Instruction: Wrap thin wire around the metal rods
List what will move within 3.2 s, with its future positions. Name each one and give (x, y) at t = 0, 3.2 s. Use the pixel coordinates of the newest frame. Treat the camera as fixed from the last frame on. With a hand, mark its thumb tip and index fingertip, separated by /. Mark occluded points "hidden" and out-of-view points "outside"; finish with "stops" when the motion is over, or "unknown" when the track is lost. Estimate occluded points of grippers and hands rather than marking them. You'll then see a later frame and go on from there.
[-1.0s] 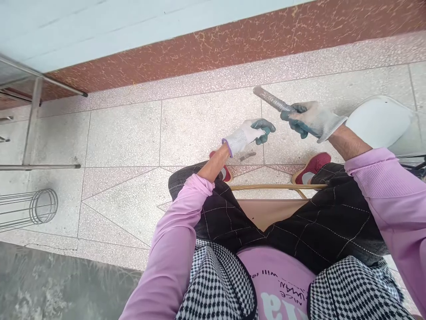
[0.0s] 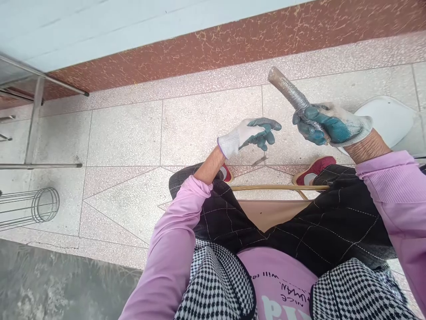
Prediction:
left hand: (271, 134)/(277, 131) (279, 135)/(276, 137)

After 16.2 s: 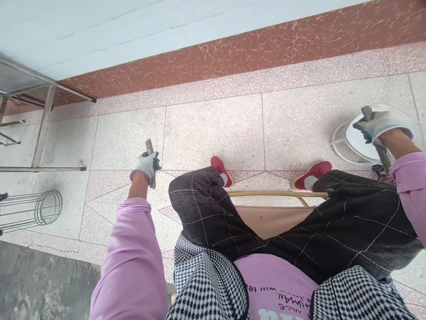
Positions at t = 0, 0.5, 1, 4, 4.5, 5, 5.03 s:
thick rod wound with silver wire: (151, 164) (205, 121) (252, 121) hidden (261, 137) (266, 148) (266, 149)
thin short metal rod: hidden (302, 130) hidden hidden (281, 157) (275, 157) (275, 157)
left hand: (159, 152)/(155, 152) (219, 107)/(211, 110) (263, 105)/(259, 107) unknown

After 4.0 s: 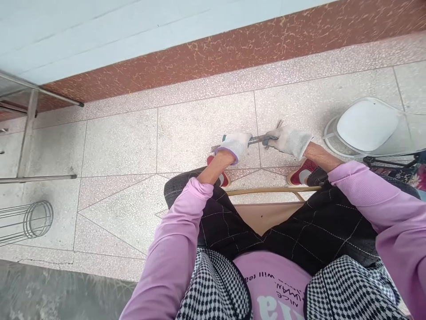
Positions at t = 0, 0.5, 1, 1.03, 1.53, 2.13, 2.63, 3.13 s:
thick rod wound with silver wire: hidden (253, 134) (259, 145) (259, 146) (242, 124) (254, 116) (267, 112) (263, 117)
thin short metal rod: hidden (274, 153) (268, 153) (268, 153) hidden hidden (256, 153) (254, 153)

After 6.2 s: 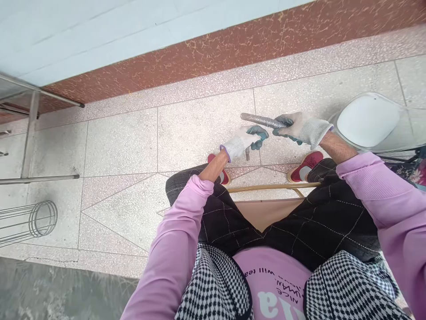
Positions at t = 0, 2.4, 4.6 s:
left hand: (272, 134)/(267, 132) (259, 130)/(265, 128) (268, 133)/(268, 135)

